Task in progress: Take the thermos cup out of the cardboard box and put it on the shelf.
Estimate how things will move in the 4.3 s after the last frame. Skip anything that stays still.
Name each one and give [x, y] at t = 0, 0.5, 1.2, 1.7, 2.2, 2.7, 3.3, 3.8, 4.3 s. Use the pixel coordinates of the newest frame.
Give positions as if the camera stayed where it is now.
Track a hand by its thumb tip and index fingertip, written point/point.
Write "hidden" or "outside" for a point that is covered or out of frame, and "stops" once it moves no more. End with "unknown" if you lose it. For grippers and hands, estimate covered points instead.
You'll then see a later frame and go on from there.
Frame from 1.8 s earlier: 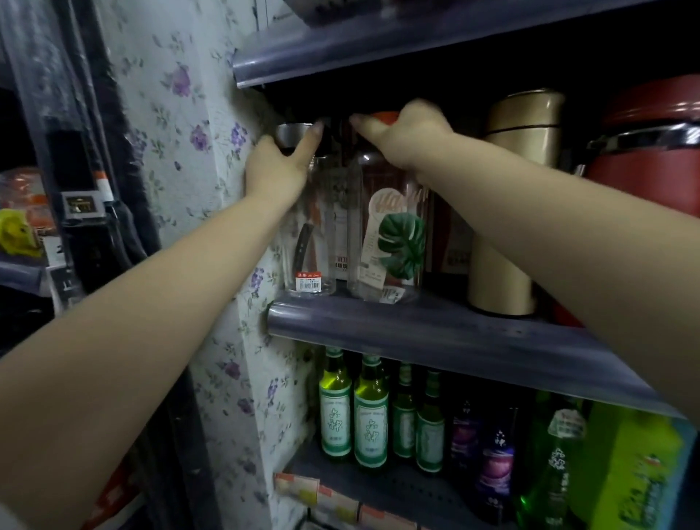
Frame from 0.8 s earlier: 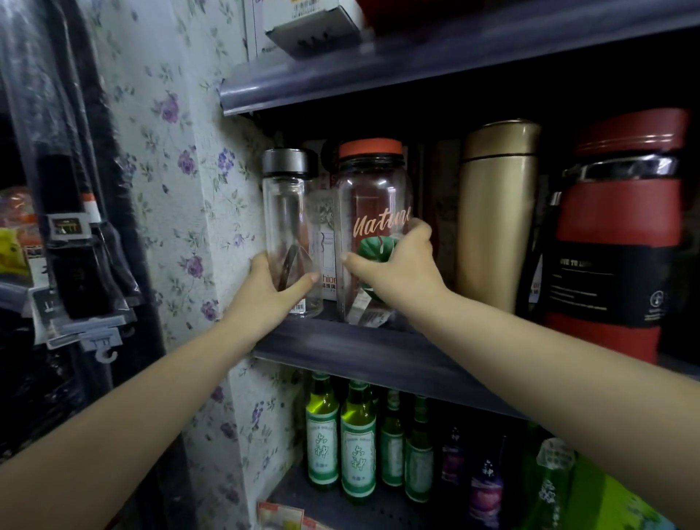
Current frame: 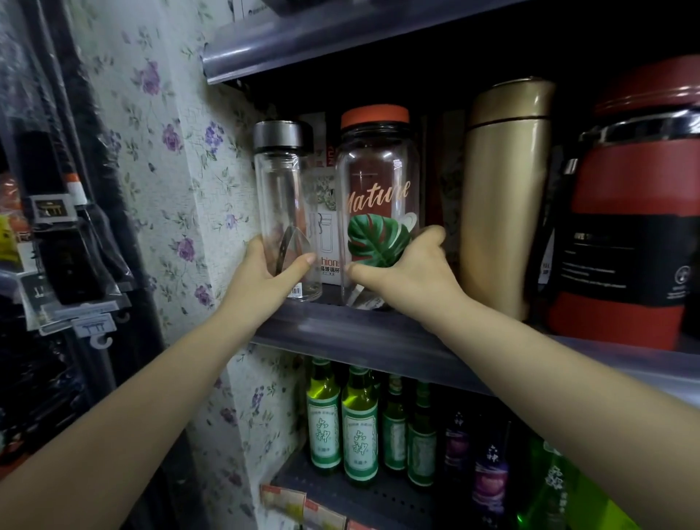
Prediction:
gold thermos: [504, 202] [504, 202] [504, 202] [504, 202] [501, 203] [500, 205] [494, 203] stops
left hand: [316, 254]/[285, 234] [310, 251]/[275, 230] [316, 251]/[259, 232] [533, 247]/[459, 168] [563, 243]/[452, 200] [527, 253]/[460, 213] [536, 266]/[462, 219] [519, 265]/[481, 231] [516, 265]/[478, 231]
right hand: [343, 266]/[409, 230] [347, 267]/[415, 205] [339, 254]/[427, 216] [595, 264]/[652, 184] [566, 284]/[697, 192] [586, 275]/[682, 187] [587, 289]/[671, 206] [583, 287]/[657, 219] [592, 287]/[659, 225]

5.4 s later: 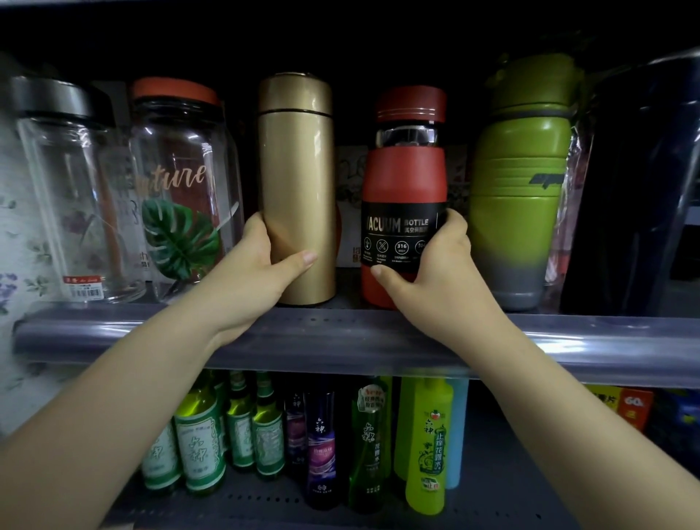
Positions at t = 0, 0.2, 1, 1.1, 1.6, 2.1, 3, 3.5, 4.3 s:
green sport bottle: [522, 184] [522, 184] [522, 184] [522, 184] [524, 183] [511, 185] [530, 182] [535, 182] [538, 181]
left hand: [316, 248]/[286, 209] [313, 249]/[283, 211] [483, 255]/[417, 122] [575, 260]/[506, 131] [597, 237]/[490, 146] [549, 246]/[469, 170] [573, 243]/[491, 180] [575, 243]/[489, 182] [565, 241]/[484, 181]
right hand: [374, 266]/[437, 203] [376, 266]/[435, 206] [531, 246]/[567, 176] [595, 229]/[645, 158] [595, 239]/[664, 178] [609, 247]/[616, 221] [578, 253]/[634, 227] [576, 257]/[630, 231] [573, 262]/[693, 194]

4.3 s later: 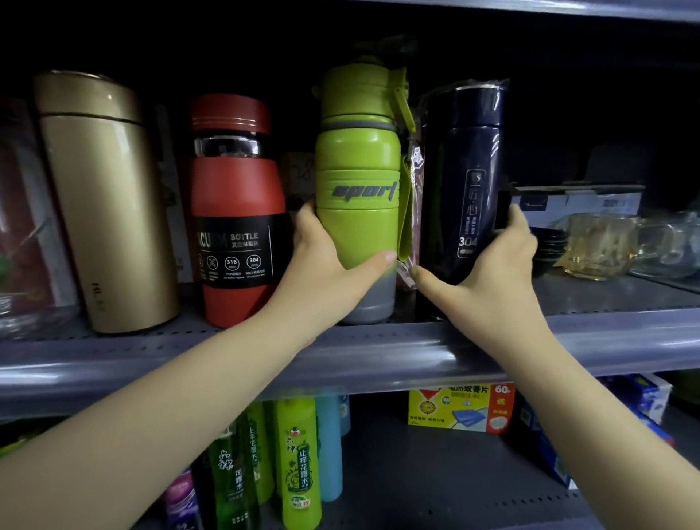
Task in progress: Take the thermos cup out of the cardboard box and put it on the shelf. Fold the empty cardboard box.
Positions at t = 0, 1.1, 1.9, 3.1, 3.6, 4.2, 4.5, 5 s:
green sport bottle: [359, 193] [338, 231] hidden hidden hidden hidden hidden hidden
left hand: [394, 251]/[327, 192] outside unknown
right hand: [410, 271]/[506, 204] [323, 307]/[354, 224] unknown

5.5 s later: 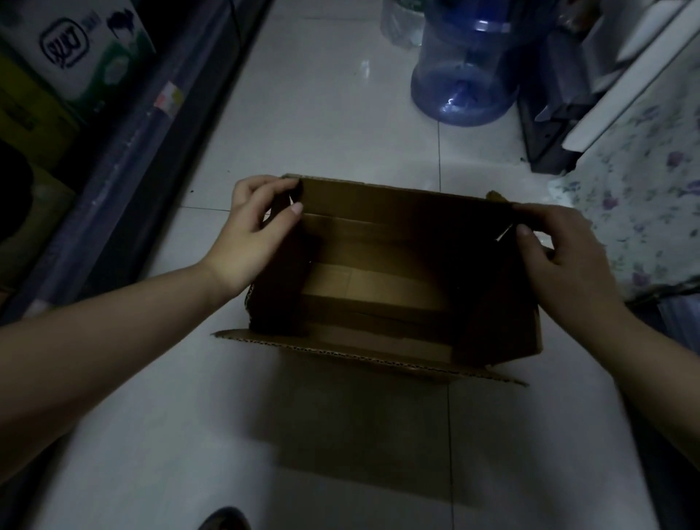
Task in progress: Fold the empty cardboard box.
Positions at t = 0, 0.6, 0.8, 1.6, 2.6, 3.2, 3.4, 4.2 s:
brown cardboard box: [385, 280] [380, 286] [381, 281] [380, 291] [375, 317] [368, 405] [370, 405] [367, 398]
left hand: [297, 206]/[302, 183] [317, 223]/[319, 198] [309, 220]/[298, 181] [276, 224]/[286, 198] [308, 244]/[312, 248] [380, 284]/[390, 273] [373, 282]/[382, 269] [343, 282]/[340, 266]
right hand: [520, 230]/[512, 208] [468, 239]/[469, 204] [474, 244]/[494, 198] [495, 249]/[512, 215] [462, 280]/[475, 256] [399, 305]/[396, 267] [406, 306]/[400, 278] [439, 276]/[417, 286]

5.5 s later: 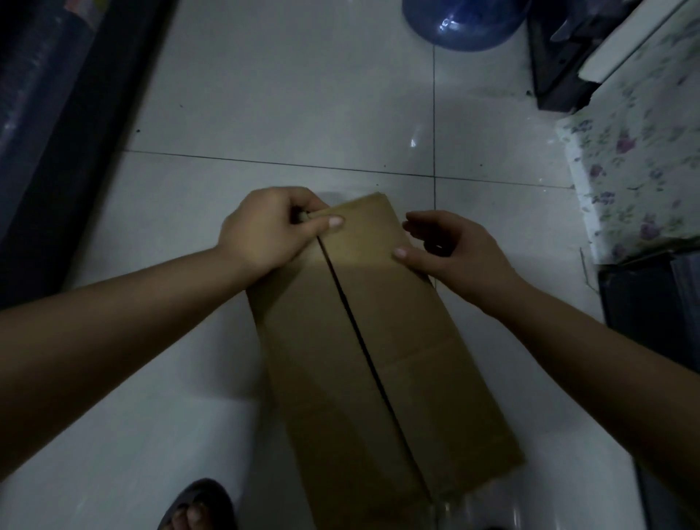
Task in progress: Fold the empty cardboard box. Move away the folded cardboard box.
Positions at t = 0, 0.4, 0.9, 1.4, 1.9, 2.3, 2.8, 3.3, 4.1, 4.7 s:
brown cardboard box: [374, 366] [318, 301] [336, 283] [375, 282] [387, 157] hidden hidden hidden hidden hidden
left hand: [340, 214]/[334, 213] [241, 184]/[229, 196] [218, 221]/[222, 214] [253, 221]/[250, 189] [194, 48]/[199, 15] unknown
right hand: [395, 252]/[405, 210] [411, 281]/[410, 240] [463, 224]/[460, 218] [498, 251]/[500, 217] [586, 100]/[570, 71] unknown

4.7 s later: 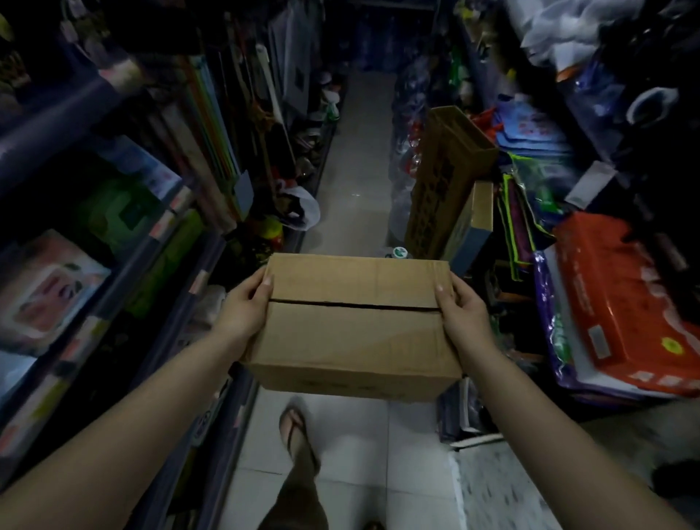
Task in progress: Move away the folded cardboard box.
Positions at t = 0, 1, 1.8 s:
brown cardboard box: [354, 325] [327, 253] [332, 316]
left hand: [269, 271]/[267, 260] [287, 231]/[285, 224] [303, 303]/[302, 296]
right hand: [440, 282]/[443, 266] [368, 249]/[374, 247] [357, 304]/[364, 311]

